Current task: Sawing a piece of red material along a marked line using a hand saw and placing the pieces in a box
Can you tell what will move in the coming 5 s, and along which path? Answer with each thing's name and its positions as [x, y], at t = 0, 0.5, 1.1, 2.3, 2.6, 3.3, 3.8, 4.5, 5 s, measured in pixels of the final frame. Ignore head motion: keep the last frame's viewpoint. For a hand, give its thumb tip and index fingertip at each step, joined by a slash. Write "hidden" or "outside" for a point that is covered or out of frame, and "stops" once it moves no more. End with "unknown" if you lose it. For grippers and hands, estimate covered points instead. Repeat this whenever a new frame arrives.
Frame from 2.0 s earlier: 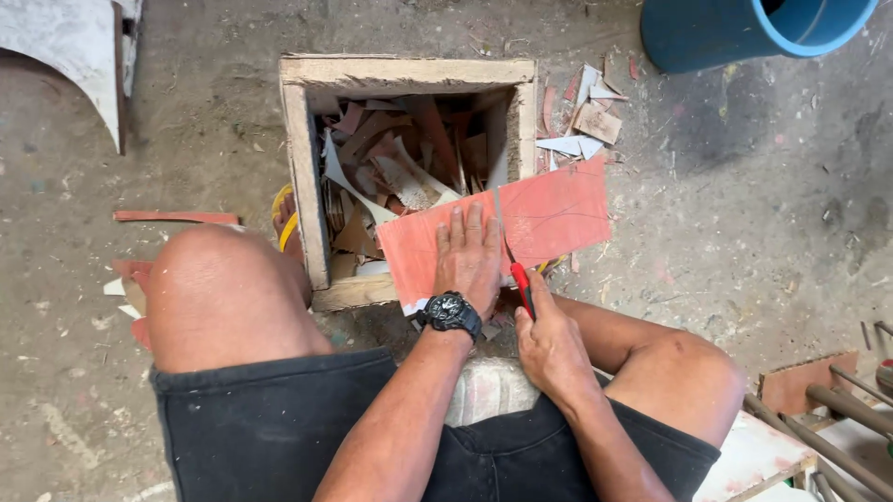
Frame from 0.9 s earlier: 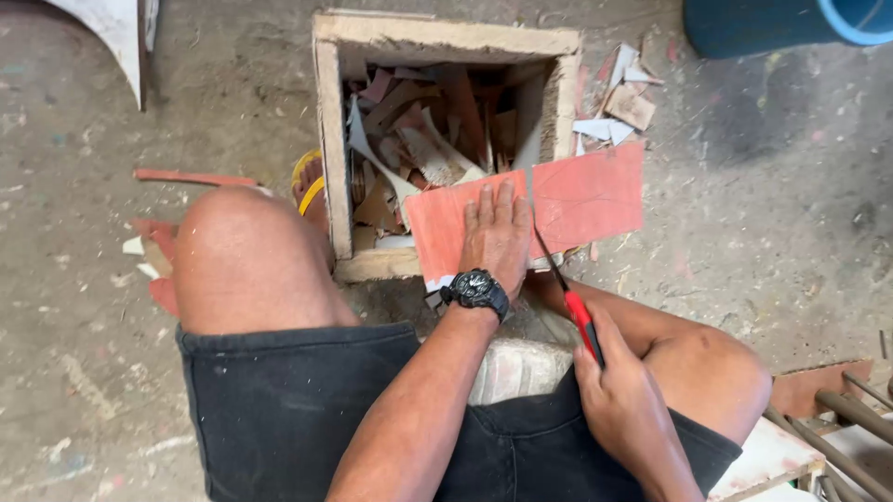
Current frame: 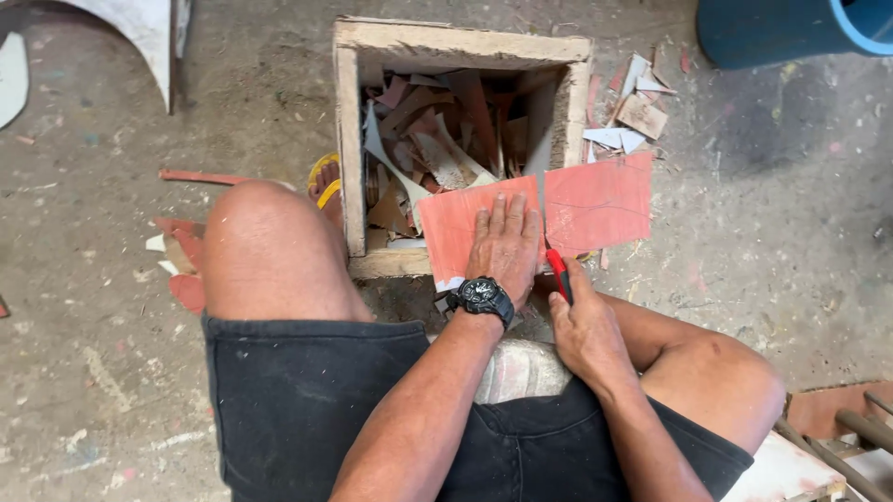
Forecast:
hand saw with red and black handle: [554, 259] [551, 256] [559, 259] [563, 256] [563, 251] [593, 297] [606, 342] [578, 289] [566, 261]
left hand: [536, 264]/[532, 212] [536, 266]/[525, 211] [537, 273]/[534, 217] [534, 263]/[527, 187] [535, 257]/[530, 186] [514, 233]/[523, 188] [531, 257]/[526, 188] [537, 265]/[530, 193] [546, 277]/[533, 197]
right hand: [553, 294]/[561, 255] [553, 291]/[564, 254] [559, 296]/[569, 261] [560, 285]/[566, 245] [562, 283]/[568, 246] [599, 350]/[603, 294] [612, 399]/[623, 346] [585, 327]/[579, 285] [565, 290]/[569, 252]

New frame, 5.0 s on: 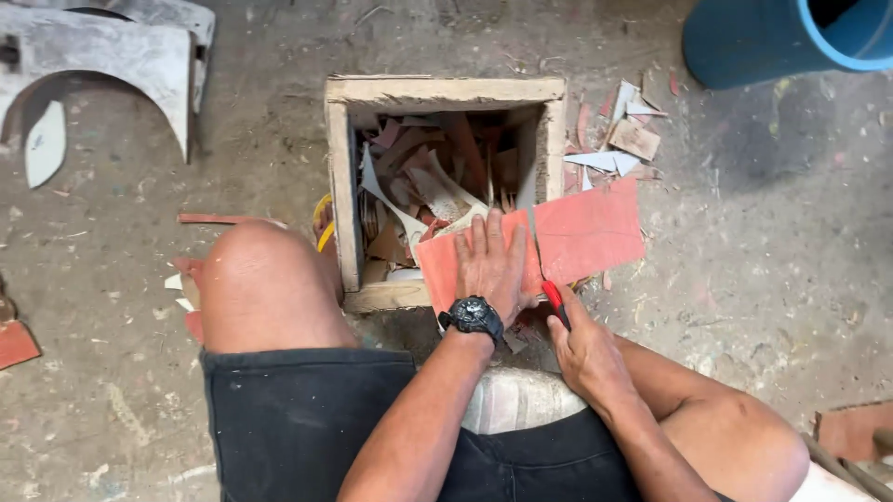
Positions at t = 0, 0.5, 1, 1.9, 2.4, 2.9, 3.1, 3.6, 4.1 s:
hand saw with red and black handle: [550, 290] [549, 290] [554, 287] [550, 281] [566, 299] [577, 298] [567, 292] [555, 295] [585, 291]
red marked board with white corner patch: [527, 247] [525, 247] [527, 252] [546, 251] [545, 260] [545, 264] [555, 265] [540, 240] [540, 253]
left hand: [534, 305]/[519, 228] [532, 295]/[515, 228] [479, 258]/[429, 209] [521, 251]/[512, 238] [487, 263]/[474, 225] [482, 267]/[458, 242] [492, 274]/[465, 242] [576, 301]/[527, 264] [568, 293]/[538, 272]
right hand: [549, 319]/[554, 281] [554, 321]/[559, 283] [554, 322]/[550, 287] [552, 312]/[550, 281] [559, 330]/[549, 341] [568, 324]/[561, 335] [558, 322]/[551, 307] [546, 325]/[537, 304] [589, 317]/[574, 299]

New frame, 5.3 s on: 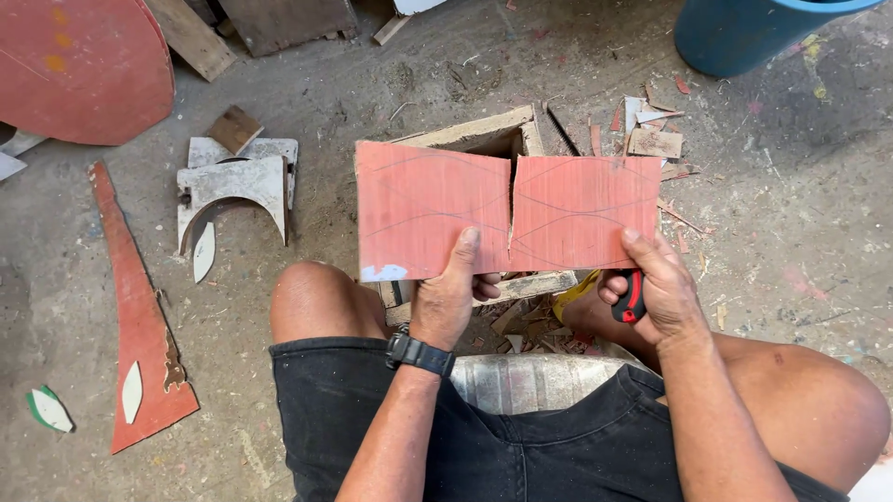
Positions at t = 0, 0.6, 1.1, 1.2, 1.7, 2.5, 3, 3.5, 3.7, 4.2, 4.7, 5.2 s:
hand saw with red and black handle: [629, 289] [643, 289] [601, 296] [597, 296] [562, 265] [641, 273] [654, 264] [610, 264] [600, 263] [577, 258] [572, 261] [570, 263]
red marked board with white corner patch: [495, 212] [420, 220] [398, 215] [402, 214] [433, 228] [551, 293] [538, 267] [533, 267] [536, 265] [543, 270] [531, 272] [529, 274]
smaller red board piece: hidden [601, 205] [574, 226] [576, 226] [530, 233] [458, 243] stops
left hand: [473, 232]/[492, 258] [422, 231]/[464, 246] [437, 241]/[431, 248] [440, 250]/[432, 248] [453, 270]/[449, 261] [552, 318]/[547, 280] [502, 231]/[488, 203] [501, 232]/[501, 223] [512, 229]/[502, 229] [539, 237]/[528, 234] [552, 271]/[522, 206] [543, 264]/[527, 228]
right hand: [627, 235]/[620, 230] [658, 226]/[646, 228] [595, 247]/[596, 250] [589, 249]/[591, 251] [527, 266]/[560, 233] [620, 314]/[625, 303] [646, 288]/[655, 265] [604, 304]/[625, 265] [598, 305]/[619, 267] [581, 297]/[593, 264] [577, 298]/[585, 266] [577, 302]/[585, 265]

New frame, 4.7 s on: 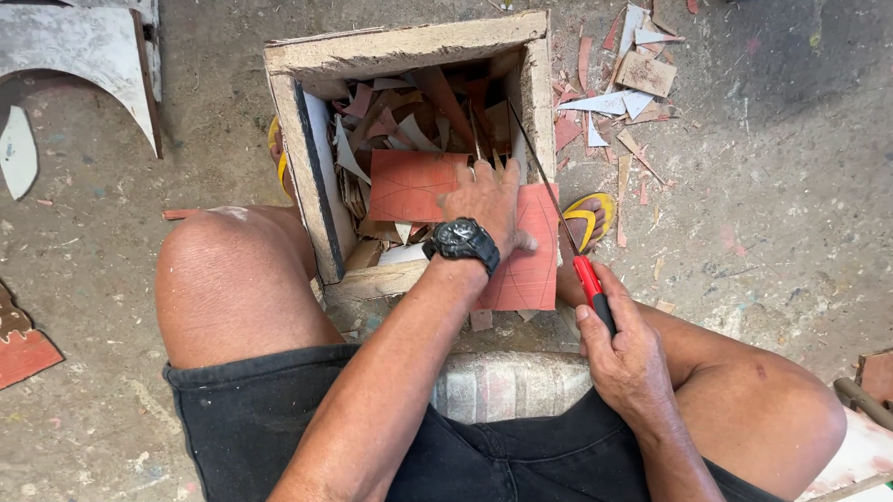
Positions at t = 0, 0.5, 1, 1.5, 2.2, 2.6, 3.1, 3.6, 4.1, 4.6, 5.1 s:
hand saw with red and black handle: [579, 259] [577, 262] [577, 260] [572, 258] [591, 284] [591, 277] [602, 303] [555, 226] [551, 215] [595, 286] [569, 247]
left hand: [540, 251]/[512, 162] [530, 242]/[514, 190] [535, 234]/[518, 189] [535, 233]/[517, 189] [537, 230]/[511, 191] [537, 234]/[512, 192] [538, 232]/[512, 192] [535, 230]/[512, 194] [539, 231]/[510, 193] [538, 232]/[509, 193] [532, 225]/[508, 192]
right hand: [584, 311]/[593, 264] [583, 315]/[594, 265] [588, 310]/[592, 256] [580, 307]/[582, 255] [603, 338]/[606, 282] [600, 328]/[604, 274] [614, 356]/[620, 303] [567, 265]/[563, 217] [562, 249]/[560, 203] [606, 336]/[609, 282] [578, 293]/[579, 244]

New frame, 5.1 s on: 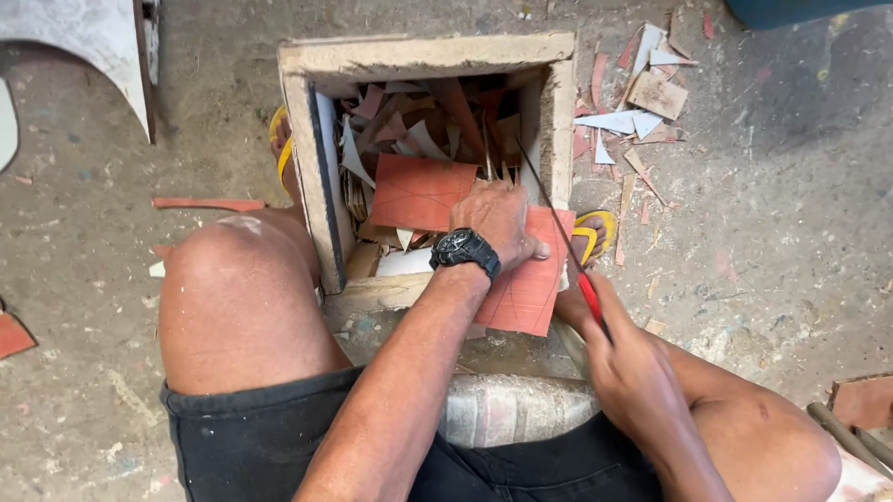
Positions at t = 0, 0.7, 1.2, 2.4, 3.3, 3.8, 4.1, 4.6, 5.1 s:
hand saw with red and black handle: [582, 278] [564, 238] [564, 235] [566, 249] [590, 296] [564, 250] [602, 325] [560, 251] [579, 282]
left hand: [543, 249]/[520, 213] [518, 294]/[551, 233] [523, 284]/[552, 246] [515, 268]/[537, 235] [508, 278]/[536, 236] [509, 282]/[536, 240] [506, 263]/[535, 229] [507, 271]/[533, 233] [479, 274]/[534, 225]
right hand: [590, 327]/[592, 274] [572, 276]/[570, 230] [576, 276]/[569, 224] [578, 289]/[576, 238] [603, 353]/[601, 293] [572, 293]/[571, 240] [614, 378]/[612, 322] [569, 292]/[569, 236] [592, 332]/[596, 276]

